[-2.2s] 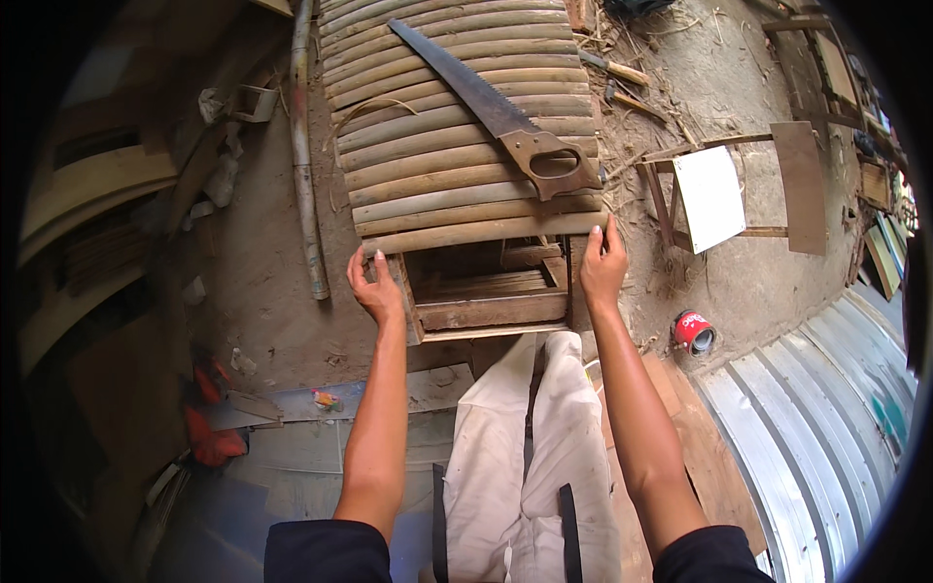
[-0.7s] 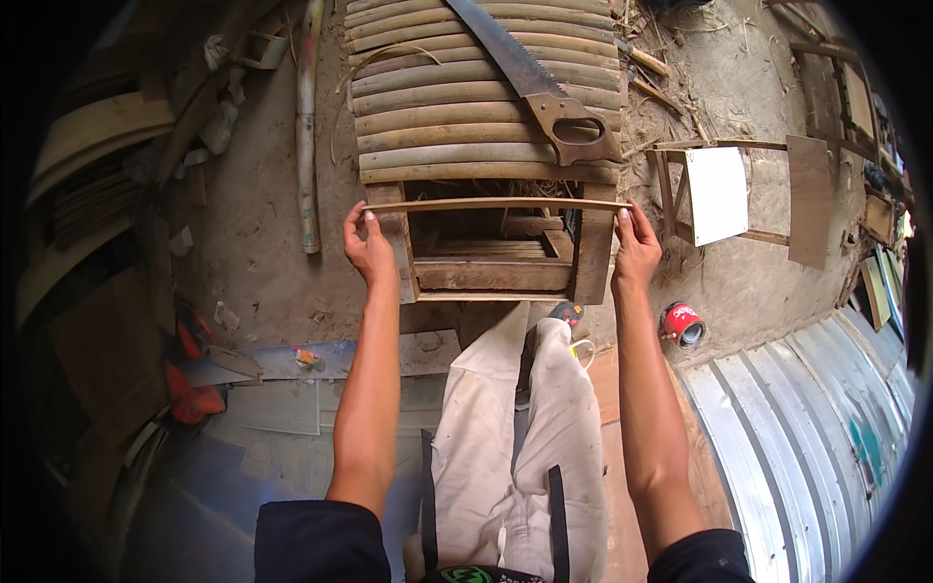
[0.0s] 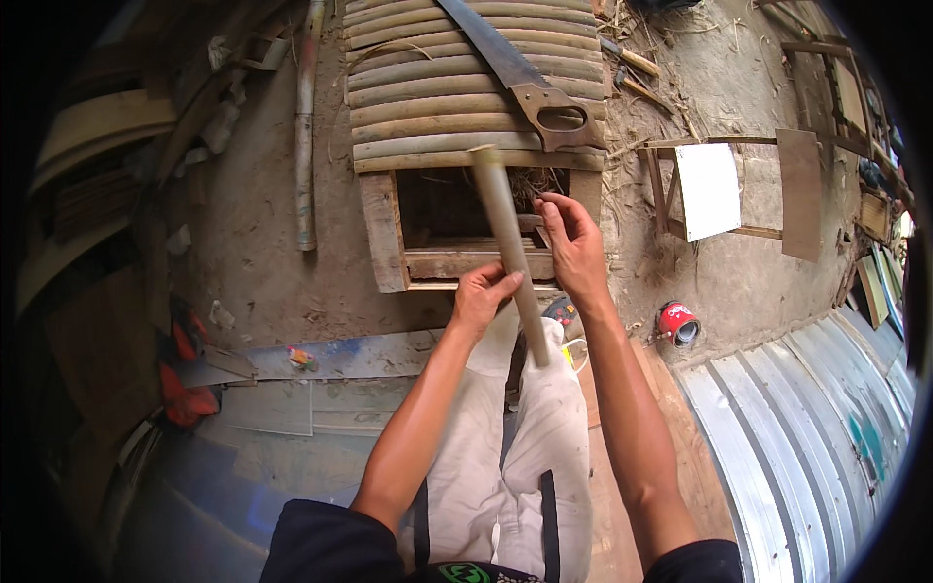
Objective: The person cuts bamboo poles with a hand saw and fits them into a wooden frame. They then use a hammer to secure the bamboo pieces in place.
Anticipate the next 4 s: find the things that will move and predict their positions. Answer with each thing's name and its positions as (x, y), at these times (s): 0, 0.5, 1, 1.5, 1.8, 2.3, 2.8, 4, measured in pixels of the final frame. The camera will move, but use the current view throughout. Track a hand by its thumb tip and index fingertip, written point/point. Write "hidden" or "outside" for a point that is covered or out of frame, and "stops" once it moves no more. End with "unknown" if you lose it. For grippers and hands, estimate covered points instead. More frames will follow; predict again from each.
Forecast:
split bamboo slat: (510, 251) (449, 208) (455, 214) (482, 193) (482, 177) stops
left hand: (520, 278)/(523, 268) (439, 201)/(437, 198) (430, 207)/(431, 205) (456, 188)/(460, 185) (455, 175)/(460, 174) (442, 177)/(448, 176) (412, 188)/(420, 198) (350, 178)/(346, 172)
right hand: (546, 209)/(544, 198) (605, 259)/(610, 255) (575, 240)/(580, 236) (598, 237)/(603, 229) (600, 210)/(605, 203) (594, 184)/(599, 175) (592, 183)/(598, 176) (598, 181)/(605, 172)

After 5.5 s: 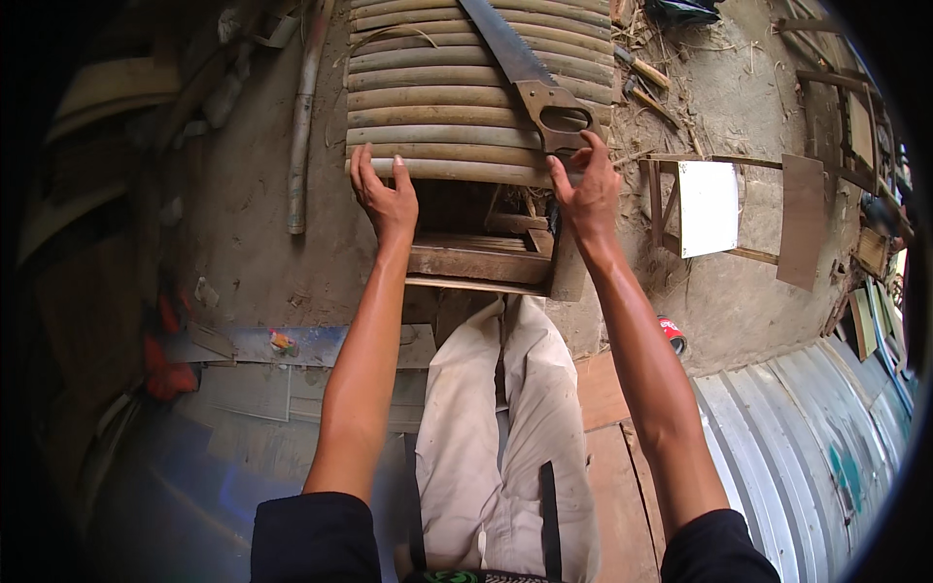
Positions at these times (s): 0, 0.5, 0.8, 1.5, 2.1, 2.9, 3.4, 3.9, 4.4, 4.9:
split bamboo slat: (464, 171) (467, 172) (478, 170) (515, 178) stops
claw hammer with wooden handle: (653, 105) (653, 105) (653, 105) (653, 105) (627, 78) (580, 139) (575, 147) (592, 142) (591, 135) (584, 138)
left hand: (398, 160)/(369, 146) (432, 172)/(415, 148) (513, 189)/(503, 160) (602, 174)/(598, 166) (579, 142)/(582, 141) (565, 171)/(559, 168) (556, 172)/(548, 173) (559, 168)/(551, 170) (567, 159)/(556, 160) (558, 157)/(554, 155)
right hand: (553, 163)/(581, 136) (562, 149)/(568, 128) (622, 178)/(621, 169) (645, 133)/(648, 125) (627, 81)/(628, 79) (575, 144)/(577, 142) (571, 149)/(575, 149) (587, 146)/(595, 152) (583, 136)/(596, 145) (574, 137)/(587, 144)

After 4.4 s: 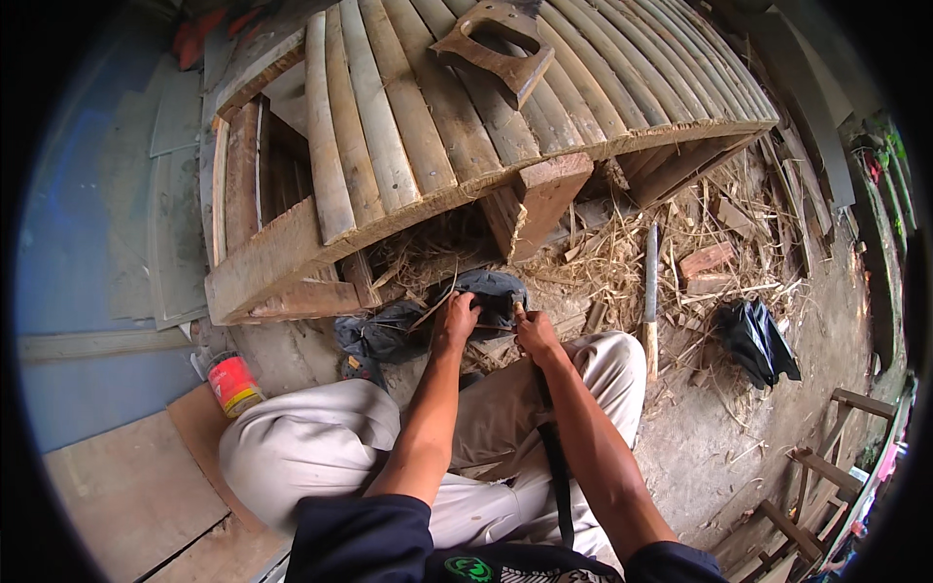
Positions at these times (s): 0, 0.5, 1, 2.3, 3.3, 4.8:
claw hammer with wooden handle: (520, 313) (511, 305) (511, 302) (517, 326) (518, 344) (330, 281)
left hand: (479, 308)/(471, 297) (472, 291)/(473, 287) (459, 305)/(459, 304) (346, 184)/(342, 175) (347, 195)/(339, 190) (354, 204)/(344, 198)
right hand: (515, 307)/(514, 330) (507, 295)/(509, 318) (498, 292)/(500, 309) (513, 321)/(511, 321) (507, 347)/(507, 350) (405, 339)/(427, 282)

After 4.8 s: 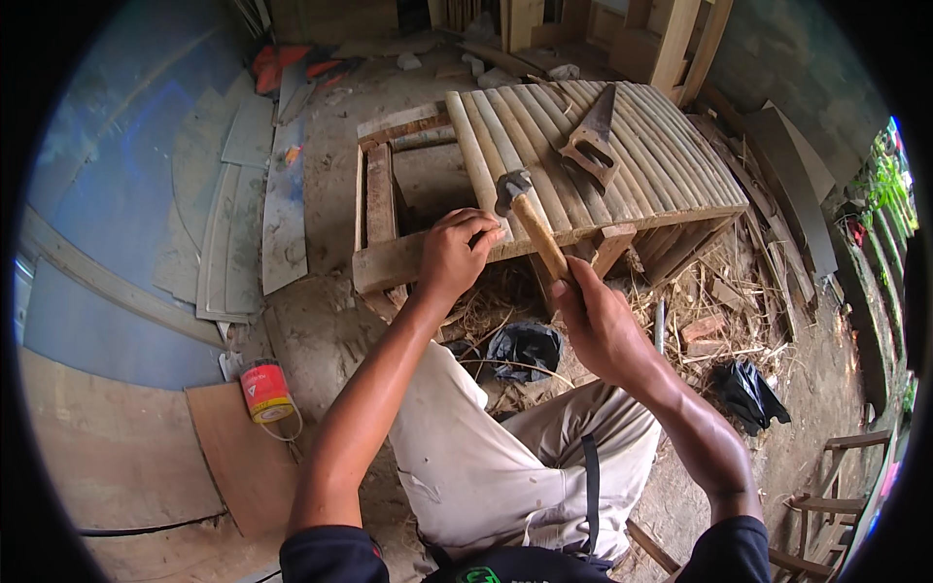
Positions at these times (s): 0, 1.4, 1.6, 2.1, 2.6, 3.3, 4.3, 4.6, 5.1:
claw hammer with wooden handle: (542, 242) (557, 249) (546, 236) (535, 239) (560, 207) (608, 195) (547, 243) (561, 213) (581, 377)
left hand: (499, 231)/(491, 226) (497, 201)/(481, 193) (493, 196)/(485, 188) (496, 196)/(486, 197) (499, 198)/(488, 198) (499, 195)/(492, 194) (488, 190)/(485, 194) (489, 185)/(481, 187) (517, 306)/(518, 297)
right hand: (560, 288)/(566, 267) (570, 302)/(574, 288) (563, 291)/(565, 275) (562, 287)/(567, 269) (567, 281)/(573, 255) (590, 273)/(584, 258) (563, 287)/(575, 305) (576, 263)/(581, 291) (568, 387)/(559, 402)

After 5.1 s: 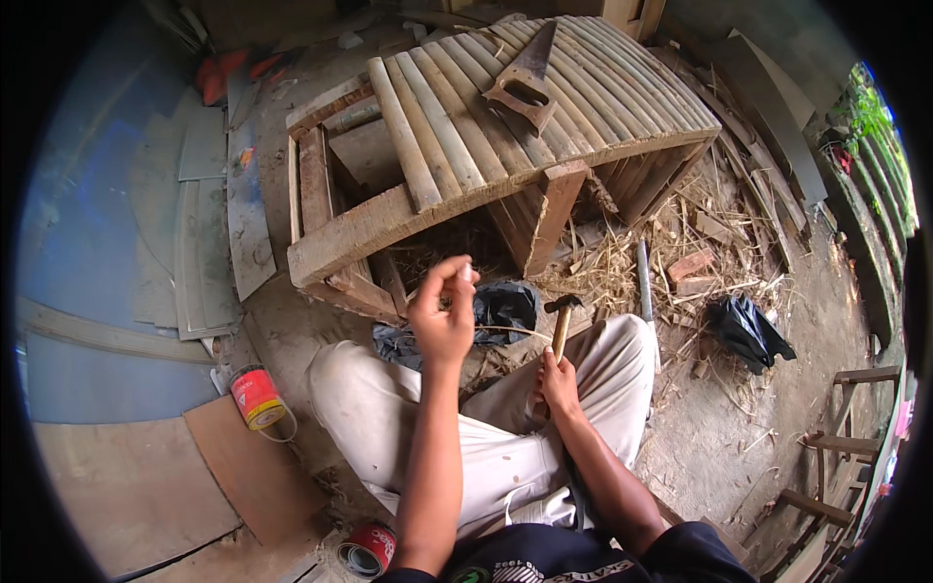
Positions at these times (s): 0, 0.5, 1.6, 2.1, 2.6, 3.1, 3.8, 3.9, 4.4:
claw hammer with wooden handle: (560, 334) (544, 336) (554, 337) (552, 333) (574, 316) (597, 324) (495, 85) (427, 59) (422, 80)
left hand: (465, 271)/(465, 261) (496, 307)/(491, 304) (489, 310)/(492, 308) (496, 309)/(494, 303) (510, 293)/(515, 279) (365, 87)/(364, 83) (391, 100)/(387, 97) (388, 100)/(386, 98) (378, 94)/(377, 96)
right hand: (546, 347)/(540, 363) (528, 349)/(531, 367) (533, 348)/(535, 367) (533, 341)/(533, 359) (555, 333)/(552, 348) (573, 346)/(569, 356) (471, 141)/(477, 147) (413, 106)/(435, 97) (407, 134)/(439, 114)

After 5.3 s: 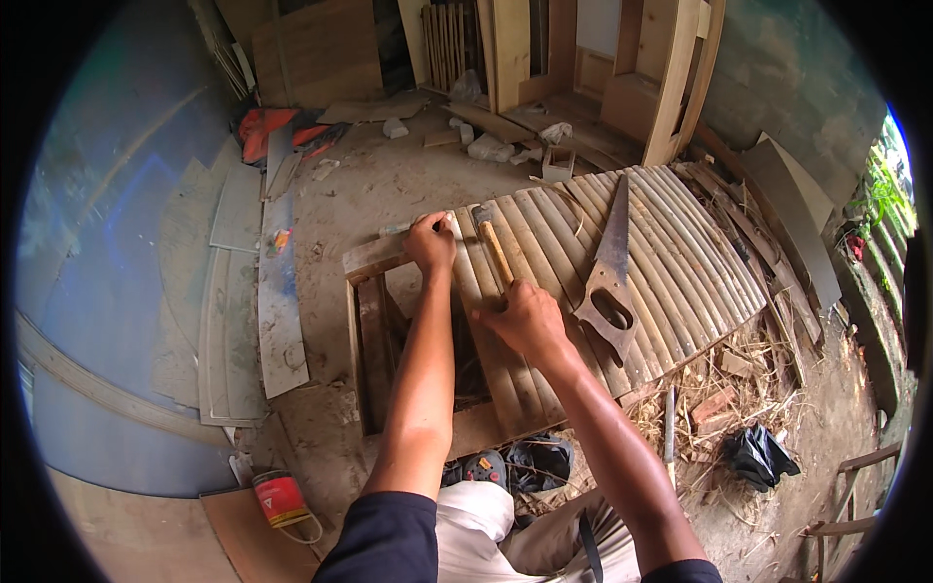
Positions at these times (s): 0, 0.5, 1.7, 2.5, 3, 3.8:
claw hammer with wooden handle: (497, 254) (476, 215) (462, 212) (499, 223) (484, 205) (469, 204)
left hand: (447, 216)/(441, 214) (445, 217)/(443, 215) (444, 218)/(444, 214) (466, 248)/(452, 262) (465, 246)/(465, 267) (467, 246)/(470, 262)
right hand: (482, 313)/(514, 304) (473, 238)/(486, 253) (469, 242)/(480, 250) (499, 245)/(505, 274) (488, 229)/(499, 249) (469, 218)/(485, 240)

